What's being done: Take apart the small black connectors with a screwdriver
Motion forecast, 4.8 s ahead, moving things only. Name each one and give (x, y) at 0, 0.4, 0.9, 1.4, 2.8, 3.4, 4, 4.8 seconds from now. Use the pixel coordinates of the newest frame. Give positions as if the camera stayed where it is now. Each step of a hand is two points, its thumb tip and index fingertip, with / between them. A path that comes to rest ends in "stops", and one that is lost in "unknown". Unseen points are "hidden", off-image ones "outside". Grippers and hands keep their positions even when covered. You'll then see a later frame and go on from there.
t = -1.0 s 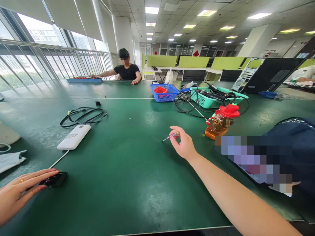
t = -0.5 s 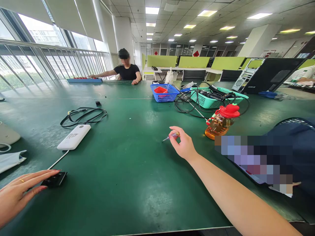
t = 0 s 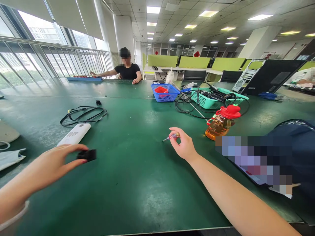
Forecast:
small clear-handled screwdriver: (172, 137) (172, 138) (167, 145) (161, 146) (159, 150) (160, 147) (162, 145) (170, 135)
small black connector: (87, 155) (153, 138) (150, 136) (151, 138) (151, 137) (151, 137) (151, 137) (154, 143)
left hand: (94, 155)/(96, 147) (154, 139)/(153, 135) (152, 140)/(152, 134) (153, 141)/(154, 135) (152, 141)/(154, 133) (152, 141)/(154, 134) (153, 140)/(154, 134) (156, 147)/(157, 140)
right hand: (171, 136)/(169, 130) (172, 138)/(169, 132) (166, 145)/(162, 141) (161, 149)/(158, 149) (160, 152)/(156, 154) (160, 150)/(157, 152) (161, 148)/(159, 149) (173, 131)/(176, 130)

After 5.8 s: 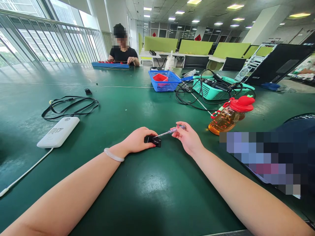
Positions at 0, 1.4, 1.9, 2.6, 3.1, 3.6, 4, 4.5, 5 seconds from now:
small clear-handled screwdriver: (170, 132) (172, 133) (171, 134) (171, 136) (166, 144) (172, 138) (168, 139) (169, 132) (182, 137)
left hand: (155, 145)/(158, 138) (154, 142)/(158, 134) (154, 142)/(158, 134) (154, 145)/(158, 134) (156, 145)/(158, 134) (156, 144)/(158, 136) (155, 144)/(158, 136) (154, 139)/(157, 129) (146, 131)/(150, 126)
right hand: (175, 126)/(177, 124) (175, 134)/(171, 129) (176, 134)/(170, 132) (175, 136)/(172, 132) (163, 146)/(164, 145) (169, 142)/(169, 138) (168, 139)/(166, 135) (173, 132)/(171, 131) (186, 123)/(184, 126)

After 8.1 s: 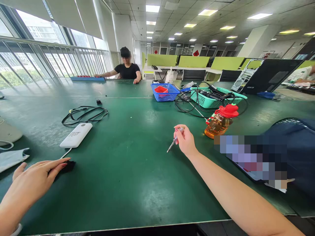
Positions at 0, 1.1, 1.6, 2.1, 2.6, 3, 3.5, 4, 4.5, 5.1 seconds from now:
small clear-handled screwdriver: (175, 140) (175, 140) (175, 139) (175, 139) (174, 143) (165, 147) (160, 150) stops
small black connector: hidden (66, 165) (68, 164) (69, 167) (154, 140) stops
right hand: (176, 129)/(174, 129) (175, 129)/(174, 129) (175, 128)/(175, 129) (175, 130)/(174, 129) (167, 143)/(167, 144) (162, 149)/(162, 150) (160, 152)/(156, 155) (160, 152)/(155, 154) (163, 155)/(156, 158) (158, 155)/(156, 155)

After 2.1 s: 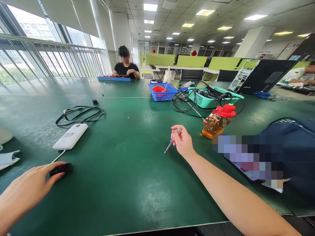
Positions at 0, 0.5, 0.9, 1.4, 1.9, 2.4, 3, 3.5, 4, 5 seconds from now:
small clear-handled screwdriver: (172, 140) (171, 145) (162, 148) (157, 151) (156, 152) (156, 152) (157, 153) (157, 149) (158, 147) (165, 141)
small black connector: (62, 170) (151, 141) (153, 140) (152, 140) (152, 141) (151, 139) (152, 139) (150, 138) stops
left hand: (65, 166)/(70, 162) (151, 143)/(152, 140) (154, 143)/(156, 135) (152, 143)/(156, 136) (152, 143)/(156, 136) (151, 142)/(154, 132) (151, 142)/(154, 132) (150, 141)/(150, 135) stops
right hand: (172, 131)/(171, 130) (164, 145)/(164, 145) (159, 150)/(159, 151) (157, 154)/(153, 156) (157, 153)/(152, 156) (160, 157)/(153, 160) (156, 157)/(154, 156) (157, 152)/(154, 151) (158, 151)/(155, 151) (162, 142)/(160, 142)

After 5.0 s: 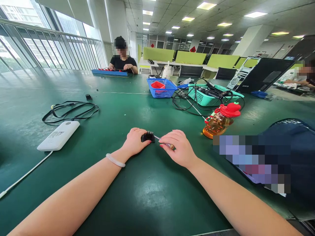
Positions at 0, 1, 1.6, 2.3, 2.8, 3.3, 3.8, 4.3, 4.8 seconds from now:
small clear-handled screwdriver: (165, 142) (165, 141) (168, 136) (167, 138) (162, 143) (169, 137) (168, 138) (168, 128) (167, 129)
small black connector: (148, 137) (149, 139) (150, 141) (151, 141) (152, 141) (152, 142) (152, 137) (153, 141) (153, 143)
left hand: (150, 141)/(148, 134) (151, 142)/(150, 136) (150, 144)/(154, 137) (152, 146)/(153, 137) (155, 149)/(155, 138) (154, 148)/(155, 138) (153, 139)/(155, 132) (147, 137)/(145, 135) (156, 148)/(157, 142)
right hand: (162, 144)/(159, 144) (164, 141)/(161, 140) (170, 137)/(169, 128) (167, 138)/(167, 130) (161, 145)/(160, 142) (168, 138)/(167, 134) (168, 138)/(167, 137) (171, 130)/(170, 127) (171, 129)/(169, 128)

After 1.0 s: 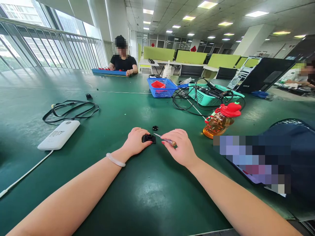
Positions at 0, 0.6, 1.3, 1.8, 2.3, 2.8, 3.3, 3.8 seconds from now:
small clear-handled screwdriver: (165, 140) (168, 135) (167, 137) (162, 142) (168, 136) (168, 137) (168, 127) (167, 129)
left hand: (151, 141)/(150, 135) (150, 143)/(154, 136) (152, 145)/(153, 136) (155, 148)/(155, 137) (154, 147)/(155, 137) (153, 138)/(155, 131) (147, 136)/(145, 134) (156, 147)/(157, 141)
right hand: (164, 140)/(161, 139) (170, 136)/(169, 128) (167, 137)/(167, 129) (161, 144)/(160, 141) (168, 137)/(167, 133) (168, 137)/(167, 136) (171, 129)/(170, 126) (171, 129)/(169, 127)

